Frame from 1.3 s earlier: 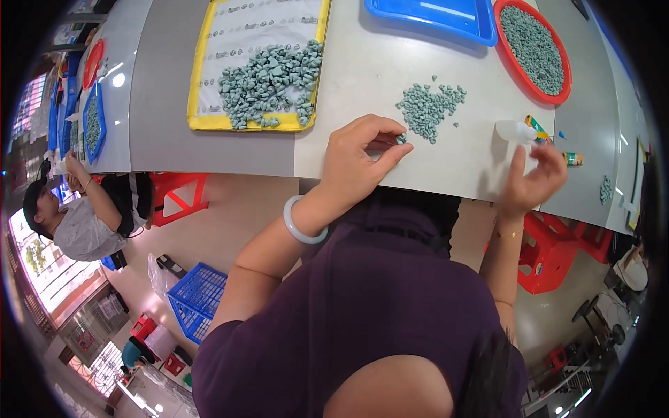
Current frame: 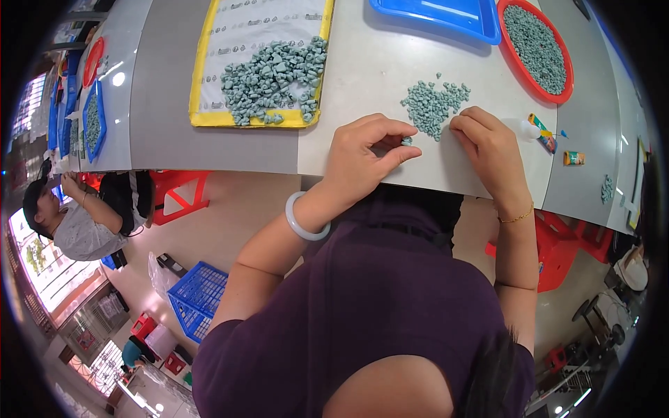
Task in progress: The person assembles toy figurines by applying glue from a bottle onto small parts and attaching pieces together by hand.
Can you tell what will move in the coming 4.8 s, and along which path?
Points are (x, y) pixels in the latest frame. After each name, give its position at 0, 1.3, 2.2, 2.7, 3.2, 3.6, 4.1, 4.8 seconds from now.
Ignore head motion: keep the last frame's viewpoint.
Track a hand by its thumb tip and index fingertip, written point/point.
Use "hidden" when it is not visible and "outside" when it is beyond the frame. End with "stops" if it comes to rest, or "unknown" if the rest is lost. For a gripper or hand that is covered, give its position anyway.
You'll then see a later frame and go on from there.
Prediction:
white glue bottle with yellow nozzle: (526, 131) (526, 131) (526, 131) (526, 131) (526, 131) (526, 139) (474, 150) (478, 158)
small gray-green figurine body: (407, 140) (411, 150) (416, 155) (568, 95) hidden hidden hidden hidden
small gray-green figurine body: hidden hidden hidden hidden hidden (310, 89) (413, 136) (413, 142)
left hand: (416, 151)/(413, 133) (405, 154)/(411, 141) (407, 153)/(417, 131) (304, 98)/(303, 91) (306, 100)/(303, 92) (304, 95)/(303, 89) (408, 141)/(412, 127) (416, 152)/(413, 137)
right hand: (462, 131)/(460, 125) (418, 154)/(418, 143) (414, 163)/(423, 150) (569, 99)/(574, 93) (521, 139)/(536, 113) (513, 138)/(520, 121) (458, 160)/(456, 132) (488, 164)/(483, 144)

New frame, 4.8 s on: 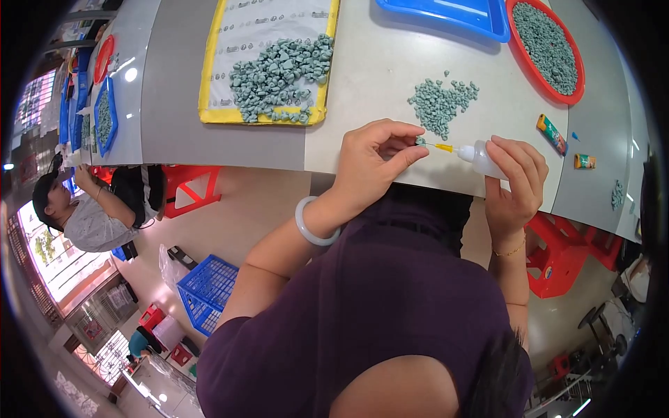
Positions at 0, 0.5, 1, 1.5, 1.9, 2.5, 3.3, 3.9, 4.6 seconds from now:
white glue bottle with yellow nozzle: (484, 158) (483, 157) (488, 155) (526, 122) stops
small gray-green figurine body: (420, 141) (422, 143) (421, 142) (418, 140) (420, 141) (421, 143) (423, 141) (425, 151) (423, 157)
left hand: (422, 151)/(420, 135) (426, 153)/(422, 136) (425, 153)/(421, 136) (420, 151)/(418, 134) (423, 153)/(422, 133) (423, 153)/(421, 136) (426, 152)/(428, 132) (424, 160)/(428, 142) (412, 158)/(425, 148)
right hand: (496, 164)/(490, 144) (498, 165)/(489, 144) (495, 160)/(492, 142) (512, 123)/(530, 111) (472, 115)/(475, 110) (469, 133)/(467, 130) (472, 126)/(474, 121) (440, 154)/(441, 150) (427, 162)/(434, 156)

